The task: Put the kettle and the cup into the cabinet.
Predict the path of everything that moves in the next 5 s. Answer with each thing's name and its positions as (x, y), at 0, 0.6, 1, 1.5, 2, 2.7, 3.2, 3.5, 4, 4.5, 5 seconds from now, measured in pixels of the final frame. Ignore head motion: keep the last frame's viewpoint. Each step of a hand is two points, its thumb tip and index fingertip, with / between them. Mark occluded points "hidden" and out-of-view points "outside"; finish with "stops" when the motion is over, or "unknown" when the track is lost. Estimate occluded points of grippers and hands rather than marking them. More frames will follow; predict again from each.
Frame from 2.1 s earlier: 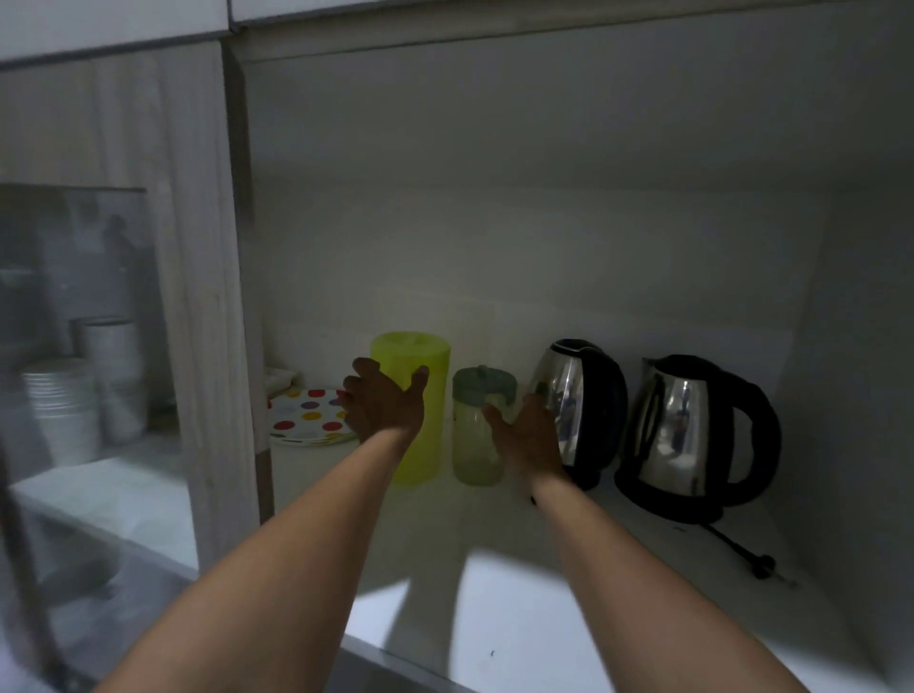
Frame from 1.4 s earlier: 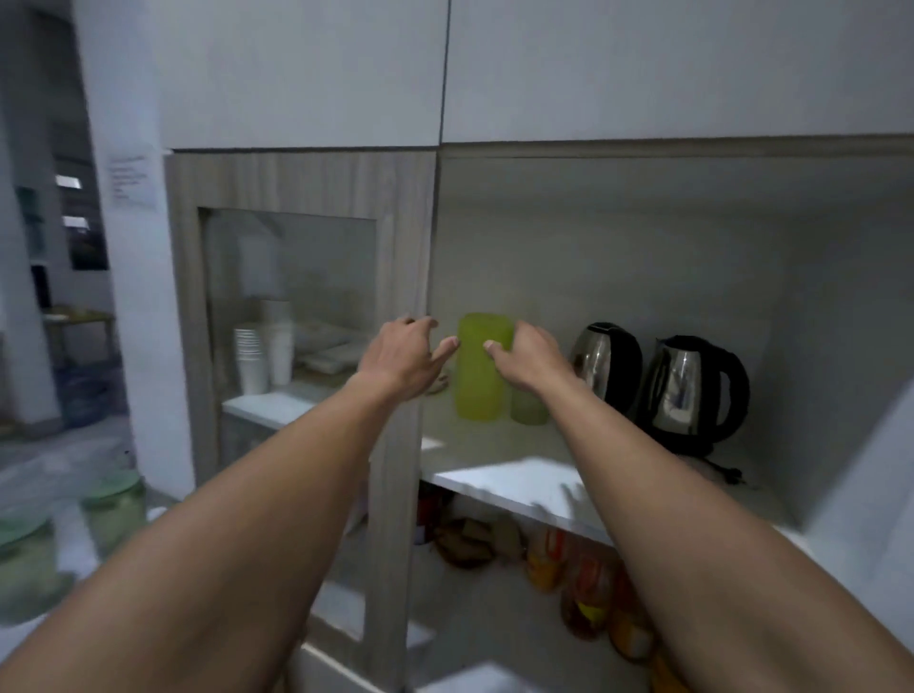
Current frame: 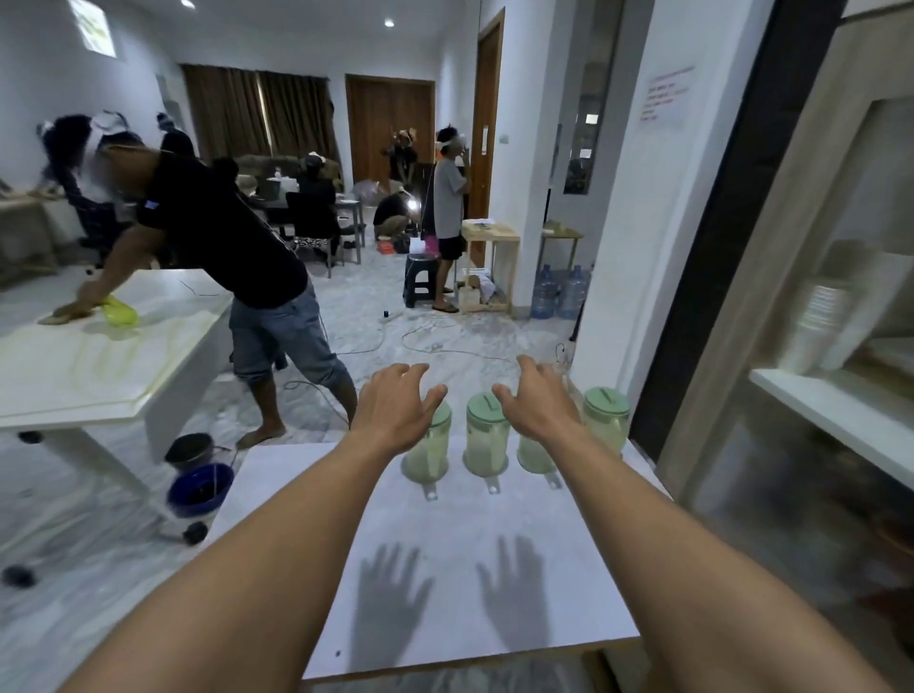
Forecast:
clear pitcher with green lid: (427, 444) (427, 444) (424, 437) (411, 434) (424, 359) (512, 355) (661, 516) outside hidden hidden outside
clear pitcher with green lid: (487, 433) (487, 433) (487, 429) (484, 437) (495, 381) (597, 430) outside hidden hidden hidden hidden
left hand: (441, 383)/(422, 363) (441, 432)/(421, 426) (450, 441)/(436, 449) (421, 421)/(420, 435) (411, 341)/(412, 360) (477, 320)/(480, 355) (643, 482)/(639, 551) outside unknown
right hand: (499, 382)/(522, 360) (486, 433)/(505, 414) (485, 447)/(491, 447) (483, 440)/(482, 447) (497, 376)/(495, 385) (620, 415)/(605, 433) outside unknown

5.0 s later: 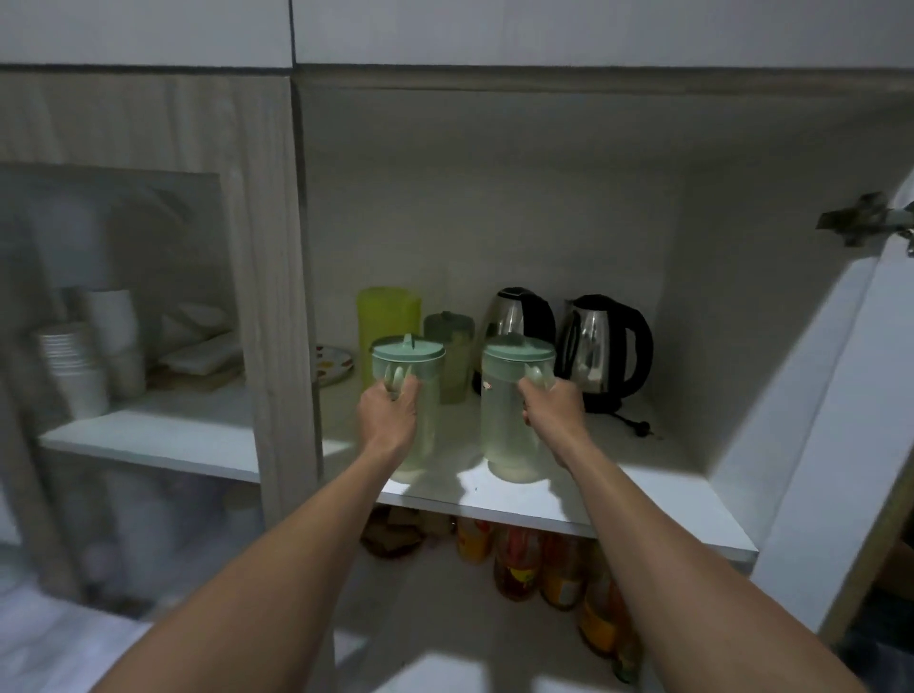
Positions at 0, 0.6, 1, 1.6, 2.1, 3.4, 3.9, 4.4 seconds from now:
clear pitcher with green lid: (407, 400) (424, 384) (422, 378) stops
clear pitcher with green lid: (516, 407) (504, 391) (502, 385) (496, 380) stops
left hand: (408, 376)/(416, 401) (429, 369)/(433, 392) (432, 359)/(430, 381) (445, 357)/(415, 350) (276, 392)/(250, 369) outside outside outside
right hand: (523, 385)/(519, 398) (503, 377)/(503, 391) (501, 373)/(501, 388) (501, 356)/(530, 341) (378, 372)/(412, 327) outside outside outside

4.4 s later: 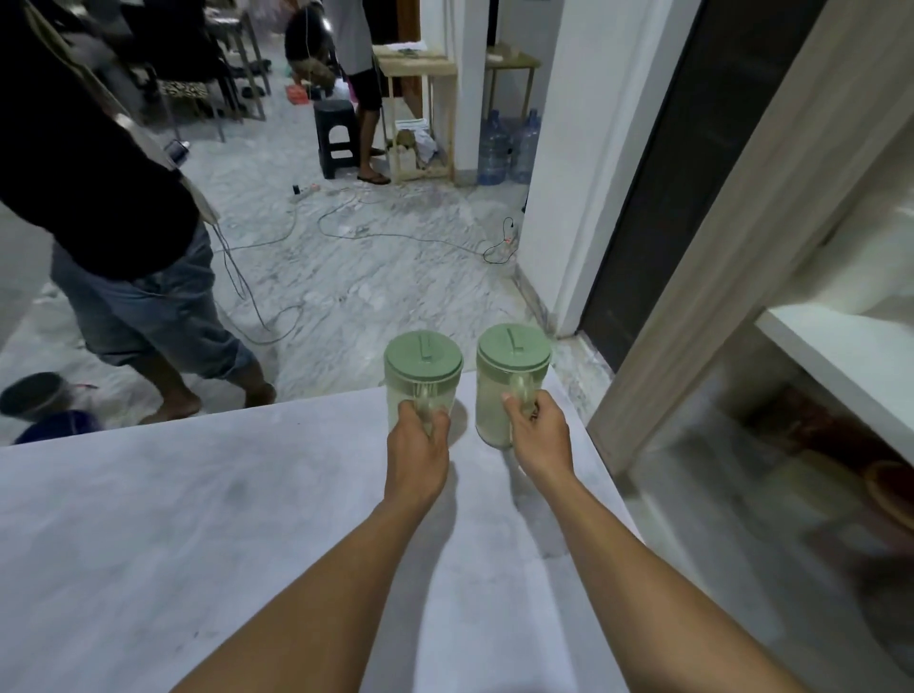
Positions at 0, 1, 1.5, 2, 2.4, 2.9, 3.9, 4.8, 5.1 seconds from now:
clear pitcher with green lid: (423, 386) (365, 286) (444, 396) hidden hidden hidden hidden hidden hidden
clear pitcher with green lid: (511, 383) (610, 369) outside hidden hidden hidden hidden hidden hidden
left hand: (436, 405)/(432, 417) (212, 318)/(265, 349) unknown
right hand: (509, 394)/(518, 415) (602, 400)/(581, 423) unknown

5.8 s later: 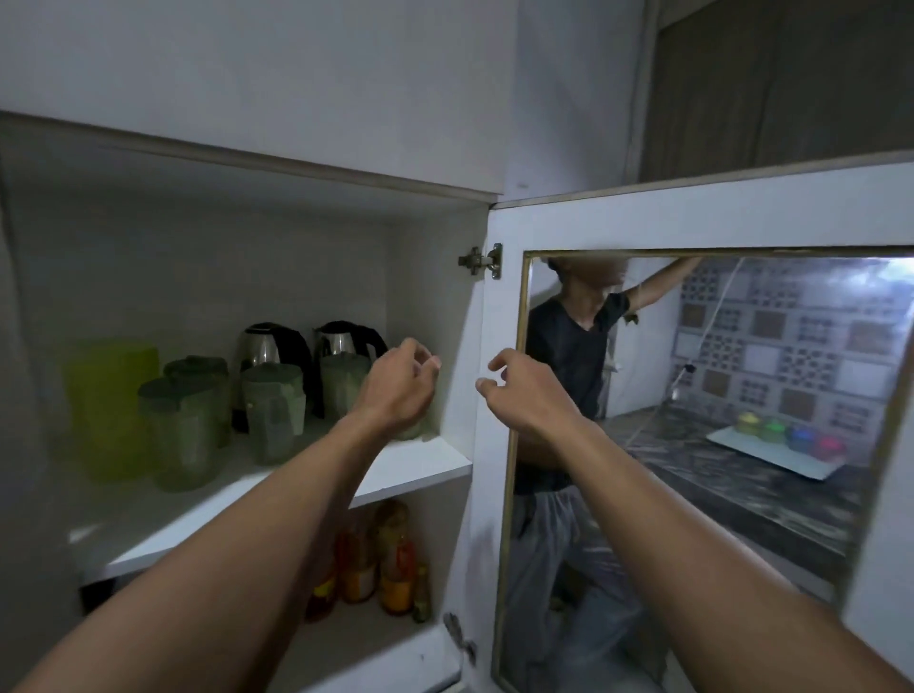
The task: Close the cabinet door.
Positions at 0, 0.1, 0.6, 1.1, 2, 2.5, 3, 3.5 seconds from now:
wood-framed glass cabinet door: (685, 472) (685, 472) (767, 518) (795, 500) outside (389, 621) (346, 481) (342, 397)
left hand: (436, 354)/(430, 363) (468, 355)/(462, 360) (801, 324)/(771, 295) outside outside (224, 556)/(208, 419) (118, 372)/outside (118, 276)/(81, 197)
right hand: (481, 375)/(493, 359) (519, 374)/(528, 360) outside outside unknown

